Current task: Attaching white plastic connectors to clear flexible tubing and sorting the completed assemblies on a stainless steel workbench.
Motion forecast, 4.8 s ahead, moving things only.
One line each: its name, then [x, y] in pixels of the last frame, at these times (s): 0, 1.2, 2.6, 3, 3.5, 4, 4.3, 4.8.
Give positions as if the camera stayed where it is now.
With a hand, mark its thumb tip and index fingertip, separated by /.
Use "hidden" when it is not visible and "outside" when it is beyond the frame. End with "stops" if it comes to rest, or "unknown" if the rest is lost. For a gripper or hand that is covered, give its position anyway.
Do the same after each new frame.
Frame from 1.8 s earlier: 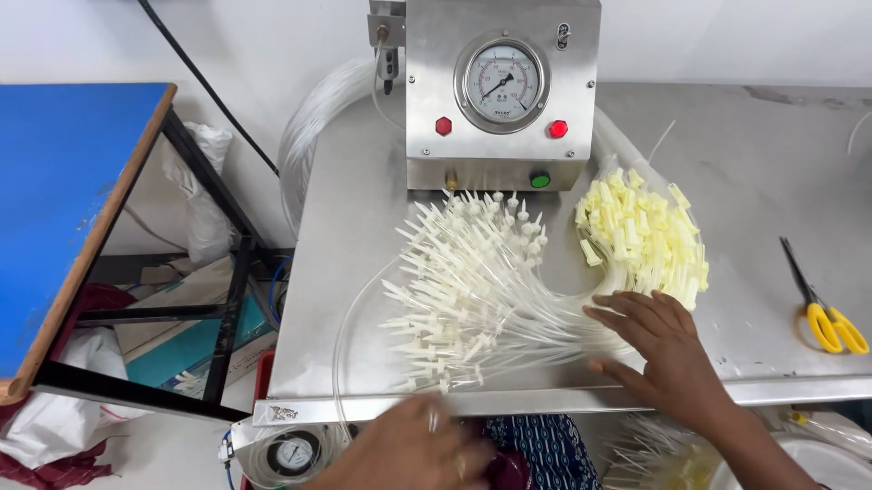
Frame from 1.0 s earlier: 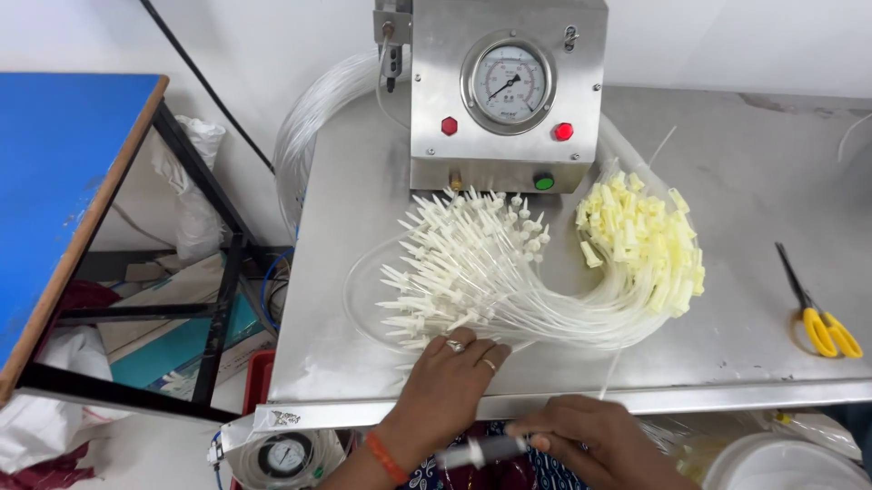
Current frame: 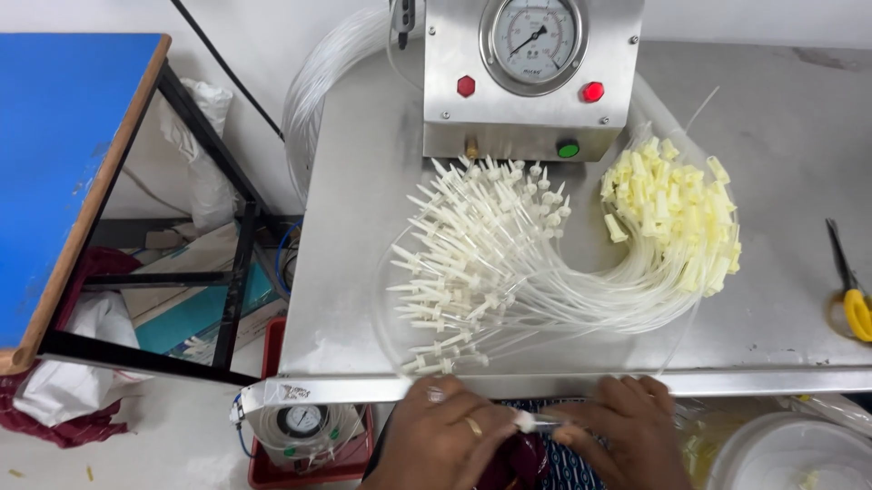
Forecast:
clear air hose with test nozzle: [383, 306] [367, 302] [380, 308] [364, 316] [363, 313] [376, 316] [391, 329] [377, 324]
clear tube with white spike: [572, 426] [578, 397] hidden hidden hidden hidden hidden hidden
clear tube with white spike: hidden hidden [571, 417] [577, 399] [577, 395] [574, 418] [569, 440] hidden
left hand: [505, 426]/[505, 415] [506, 404]/[501, 399] [496, 427]/[496, 419] [509, 406]/[504, 402] [512, 404]/[503, 402] [507, 422]/[505, 414] [516, 451]/[508, 444] [503, 429]/[501, 410]
right hand: [563, 427]/[566, 409] [616, 396]/[607, 377] [568, 430]/[568, 410] [613, 389]/[606, 363] [613, 384]/[605, 374] [614, 351]/[613, 330] [506, 347]/[509, 304] [553, 425]/[551, 394]

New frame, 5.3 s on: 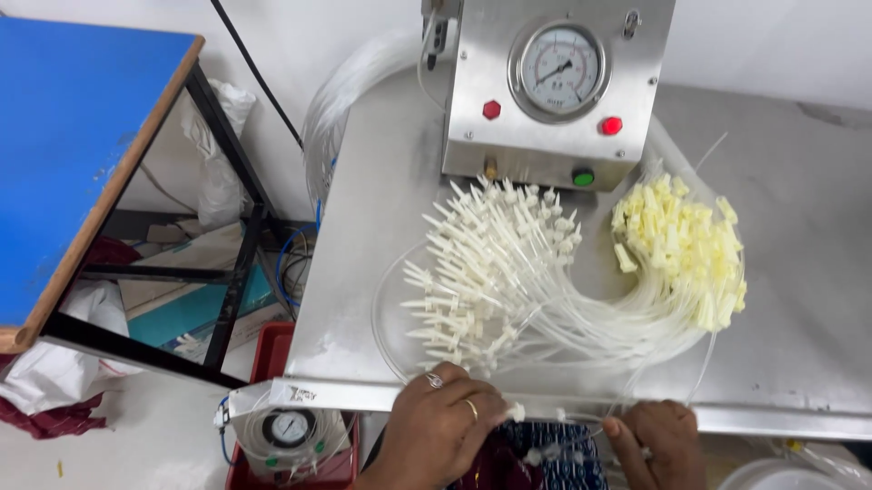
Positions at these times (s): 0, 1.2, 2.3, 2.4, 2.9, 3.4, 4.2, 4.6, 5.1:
clear air hose with test nozzle: [375, 310] [394, 307] [389, 317] [386, 314] [377, 303] [379, 301] [409, 340] [392, 319] [391, 310]
clear tube with white spike: [575, 416] [578, 438] hidden hidden hidden hidden hidden hidden hidden
clear tube with white spike: hidden hidden [574, 446] [576, 442] [579, 409] [580, 412] [582, 472] hidden hidden
clear tube with white spike: hidden hidden hidden hidden hidden hidden [606, 293] [576, 420] [561, 424]
left hand: [497, 416]/[500, 408] [507, 432]/[507, 427] [513, 450]/[511, 437] [515, 445]/[513, 433] [507, 412]/[503, 407] [511, 415]/[504, 408] [528, 475]/[517, 460] [507, 438]/[506, 418] [519, 433]/[519, 418]
right hand: [604, 423]/[612, 428] [584, 339]/[594, 311] [555, 437]/[555, 428] [560, 431]/[558, 429] [610, 412]/[609, 388] [614, 416]/[601, 398] [606, 324]/[605, 310] [549, 428]/[550, 381] [545, 423]/[538, 403]

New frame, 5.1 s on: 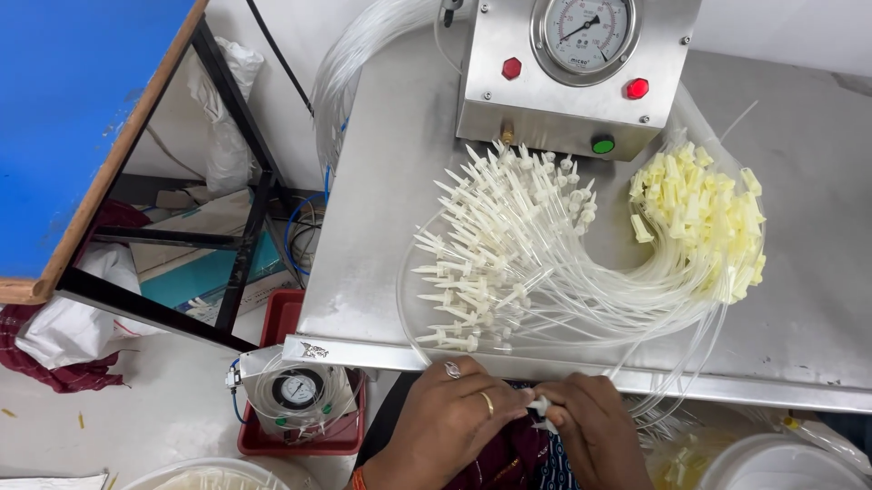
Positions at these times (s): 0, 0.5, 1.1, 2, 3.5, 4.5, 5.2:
clear air hose with test nozzle: [399, 289] [388, 292] [393, 292] [406, 312] [388, 294] [414, 301] [404, 297]
clear tube with white spike: [565, 406] [579, 404] [582, 400] [569, 436] hidden hidden hidden
clear tube with white spike: hidden hidden hidden hidden [578, 407] [587, 446] [576, 422]
left hand: [524, 411]/[524, 398] [505, 396]/[507, 387] [523, 392]/[518, 387] [532, 440]/[512, 427] [514, 405]/[510, 400] [503, 439]/[500, 433] [501, 437]/[496, 423]
right hand: [549, 405]/[542, 385] [609, 403]/[609, 408] [613, 403]/[607, 397] [528, 355]/[525, 329] [615, 411]/[603, 401] [727, 381]/[712, 369] [649, 361]/[641, 342]

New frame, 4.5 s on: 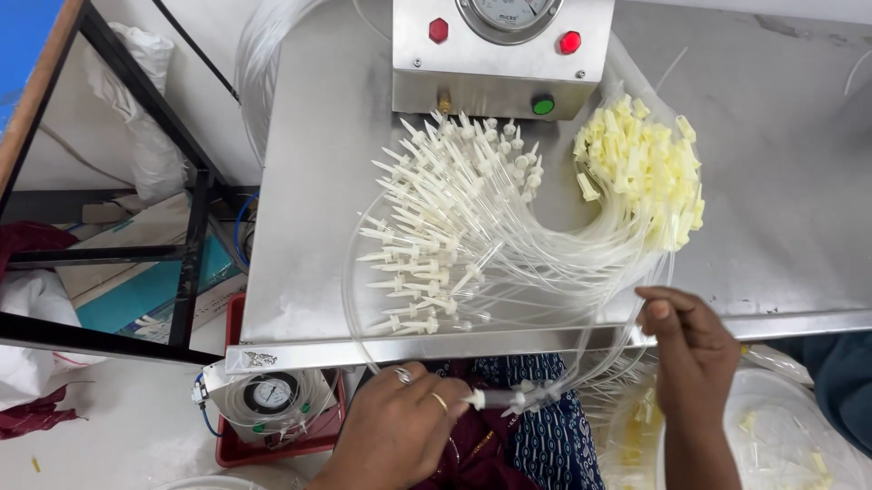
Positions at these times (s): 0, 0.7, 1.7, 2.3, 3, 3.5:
clear air hose with test nozzle: [346, 286] [336, 284] [336, 285] [324, 275] [321, 279] [327, 274]
clear tube with white spike: [538, 395] [526, 374] hidden hidden hidden hidden
clear tube with white spike: hidden hidden [518, 342] [527, 355] [539, 353] [534, 360]
left hand: [458, 406]/[455, 400] [456, 404]/[449, 392] [447, 358]/[444, 336] [452, 366]/[454, 357] [469, 364]/[467, 356] [463, 369]/[463, 362]
right hand: [660, 307]/[647, 298] [586, 301]/[578, 284] [517, 346]/[505, 321] [550, 366]/[553, 345] [590, 350]/[575, 342] [614, 328]/[605, 321]

